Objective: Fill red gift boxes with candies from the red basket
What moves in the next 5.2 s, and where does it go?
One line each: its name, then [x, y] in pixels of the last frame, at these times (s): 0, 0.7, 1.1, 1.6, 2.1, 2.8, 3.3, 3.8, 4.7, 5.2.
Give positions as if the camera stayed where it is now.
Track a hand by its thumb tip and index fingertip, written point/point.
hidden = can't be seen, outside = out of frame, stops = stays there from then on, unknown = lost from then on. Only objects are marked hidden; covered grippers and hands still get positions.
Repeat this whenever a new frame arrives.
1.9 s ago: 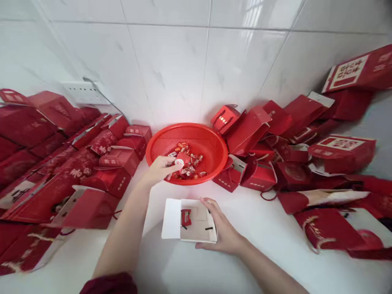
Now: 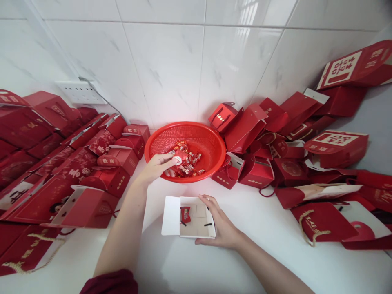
small red gift box with white interior: [194, 218] [195, 219] [193, 217] [189, 207] [185, 203] [190, 209] [192, 214] [195, 224] [193, 224] [194, 231]
red candy packet with round emblem: [179, 158] [193, 221] [193, 221] [193, 221] [193, 221] [193, 221] hidden hidden hidden hidden
small red-orange wrapped candy: hidden hidden hidden hidden hidden [190, 182] [193, 216] [193, 216] hidden hidden
left hand: [180, 161]/[181, 163] [189, 191]/[199, 183] [193, 243]/[192, 194] [185, 225]/[181, 185] [184, 223]/[177, 185] [186, 226]/[180, 186] [158, 203]/[166, 190] unknown
right hand: [197, 245]/[200, 197] [197, 244]/[201, 195] [195, 244]/[200, 192] [189, 160]/[184, 160] [174, 160]/[175, 157] [186, 188]/[181, 178] [225, 201]/[222, 188] [206, 247]/[202, 204] [201, 224]/[203, 195] [201, 233]/[200, 202]

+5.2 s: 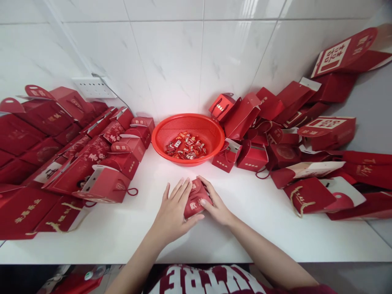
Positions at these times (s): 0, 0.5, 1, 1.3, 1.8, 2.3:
left hand: [200, 215]/[195, 183] [194, 208]/[193, 182] [193, 199]/[195, 177] [193, 198]/[195, 175] [187, 194]/[193, 179] [193, 215]/[192, 190]
right hand: [200, 199]/[199, 178] [200, 197]/[198, 179] [198, 195]/[196, 182] [203, 194]/[198, 184] [202, 194]/[197, 184] [199, 200]/[190, 196]

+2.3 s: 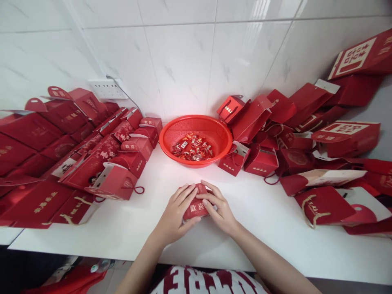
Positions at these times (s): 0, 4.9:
red gift box with rounded flap and gold cord: [336, 206] [220, 208]
left hand: [198, 216]/[198, 191] [214, 218]/[206, 223]
right hand: [205, 201]/[196, 197] [243, 205]/[239, 203]

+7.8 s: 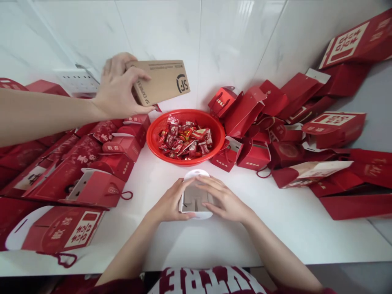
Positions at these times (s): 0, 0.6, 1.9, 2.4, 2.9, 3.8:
red gift box with rounded flap and gold cord: [197, 198] [193, 195] [187, 182] [188, 186] stops
white and red patterned candy packet: hidden hidden [188, 139] [186, 171] [182, 189] [186, 189]
left hand: [197, 216]/[196, 179] [193, 208]/[189, 175] [187, 197]/[179, 166] [187, 202]/[179, 167] stops
right hand: [203, 204]/[195, 186] [198, 178]/[190, 178] [188, 139]/[191, 145] [190, 168]/[190, 168] [187, 190]/[184, 193] [181, 159]/[178, 156]

